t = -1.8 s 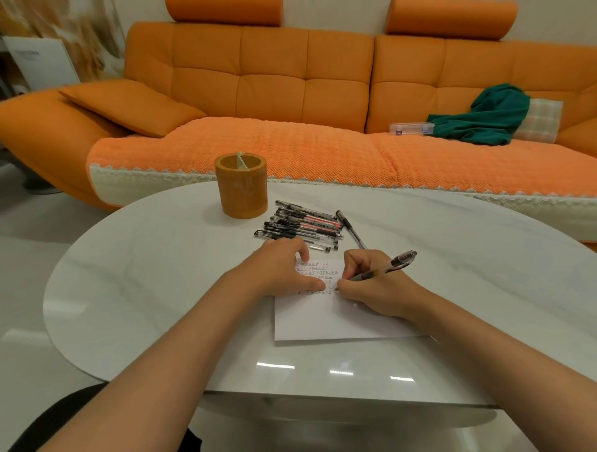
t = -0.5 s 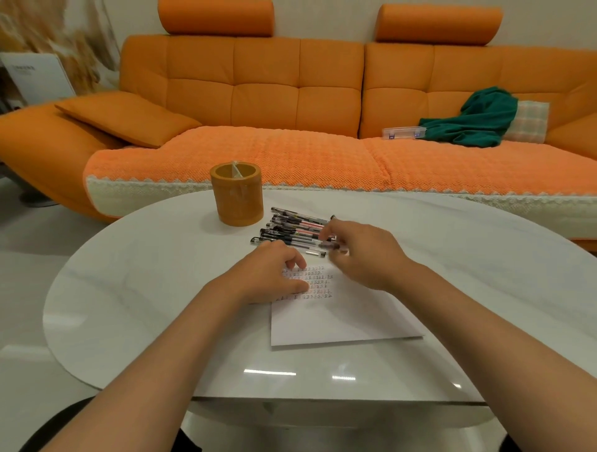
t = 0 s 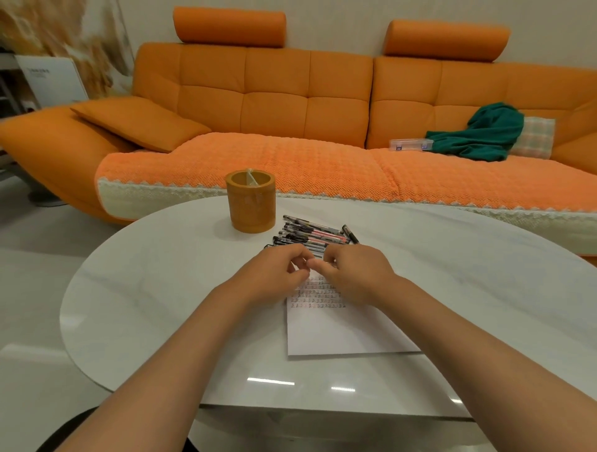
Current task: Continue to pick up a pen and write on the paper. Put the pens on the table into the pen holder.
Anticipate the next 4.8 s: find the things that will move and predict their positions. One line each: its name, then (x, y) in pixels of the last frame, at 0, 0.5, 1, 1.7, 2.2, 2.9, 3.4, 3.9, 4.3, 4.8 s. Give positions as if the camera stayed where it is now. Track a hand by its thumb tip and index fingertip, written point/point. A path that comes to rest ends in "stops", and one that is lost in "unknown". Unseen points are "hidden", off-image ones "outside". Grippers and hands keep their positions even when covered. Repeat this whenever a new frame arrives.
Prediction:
grey-grip pen with yellow band: (330, 259) (315, 263) stops
bunch of red-ink pens: (315, 235) (315, 235) (315, 235) (315, 235) (313, 239) (310, 240) (294, 222) (270, 213) (270, 159) (252, 152)
left hand: (309, 269)/(317, 262) (284, 255)/(285, 248) (287, 245)/(285, 225) (291, 243)/(289, 222) (269, 226)/(275, 220) (273, 230)/(280, 223) (265, 212)/(265, 209) (244, 182)/(240, 176) (234, 163)/(227, 149) (255, 199)/(232, 168)
right hand: (309, 256)/(332, 271) (317, 263)/(300, 254) (319, 232)/(311, 236) (317, 240)/(321, 245) (319, 215)/(313, 218) (309, 235)/(309, 229) (297, 217)/(293, 218) (262, 213)/(262, 220) (253, 160)/(253, 160) (233, 153)/(236, 157)

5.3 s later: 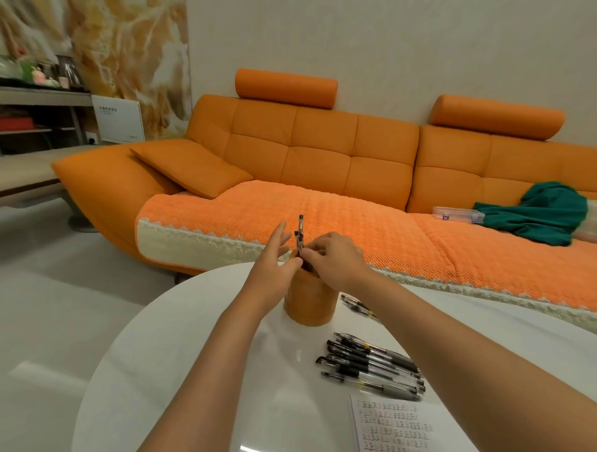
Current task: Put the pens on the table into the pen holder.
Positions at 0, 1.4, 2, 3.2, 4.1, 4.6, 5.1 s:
bunch of red-ink pens: (301, 244) (304, 256) stops
bunch of black gel pens: (371, 360) (348, 353) (342, 351) (359, 217) (325, 248) (325, 249) (319, 251)
left hand: (299, 255)/(284, 218) (343, 380)/(349, 341) (346, 373)/(350, 358) (310, 264)/(291, 229) (326, 285)/(287, 232) (326, 285)/(287, 231) (334, 297)/(337, 292)
right hand: (300, 247)/(299, 252) (365, 383)/(351, 346) (368, 371)/(357, 354) (352, 226)/(347, 211) (324, 259)/(326, 236) (323, 248)/(326, 211) (358, 323)/(353, 286)

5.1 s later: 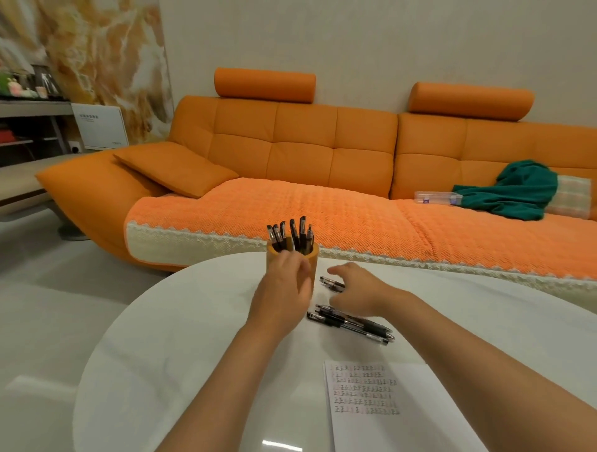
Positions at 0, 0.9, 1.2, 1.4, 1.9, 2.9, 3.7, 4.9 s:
bunch of black and grey pens: (354, 321) (329, 321) (327, 318) (326, 310) (340, 241) (307, 228) (298, 226) (297, 233)
left hand: (306, 275)/(308, 270) (328, 327)/(325, 312) (324, 320)/(326, 315) (319, 311)/(325, 306) (301, 248)/(299, 231) (298, 266)/(261, 224) (297, 266)/(263, 223) (356, 326)/(341, 302)
right hand: (332, 299)/(329, 267) (342, 322)/(326, 316) (338, 323)/(334, 321) (335, 316)/(332, 314) (330, 233)/(330, 224) (297, 240)/(305, 231) (283, 222)/(286, 204) (387, 304)/(378, 282)

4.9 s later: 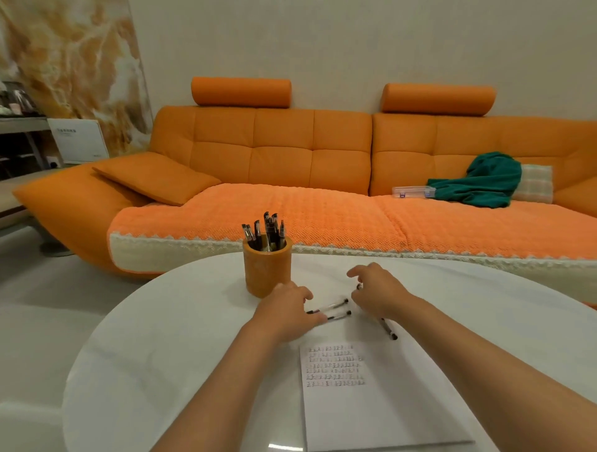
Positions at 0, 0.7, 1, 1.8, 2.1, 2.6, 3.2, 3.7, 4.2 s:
bunch of clear pens with black caps: (328, 312) (327, 314) (320, 317) (309, 293) (290, 276) (288, 206) (275, 219) (269, 223) (271, 223)
left hand: (327, 311)/(314, 291) (324, 318)/(325, 290) (310, 323)/(310, 293) (301, 292)/(300, 275) (290, 263)/(290, 252) (255, 244)/(249, 219) (260, 261)/(261, 245) (263, 260)/(262, 247) (262, 256)/(258, 237)
right hand: (356, 290)/(348, 271) (338, 308)/(318, 294) (323, 318)/(316, 306) (316, 301)/(311, 301) (294, 285)/(288, 280) (291, 202)/(285, 193) (276, 221)/(278, 220) (263, 214)/(270, 186) (271, 219)/(277, 192)

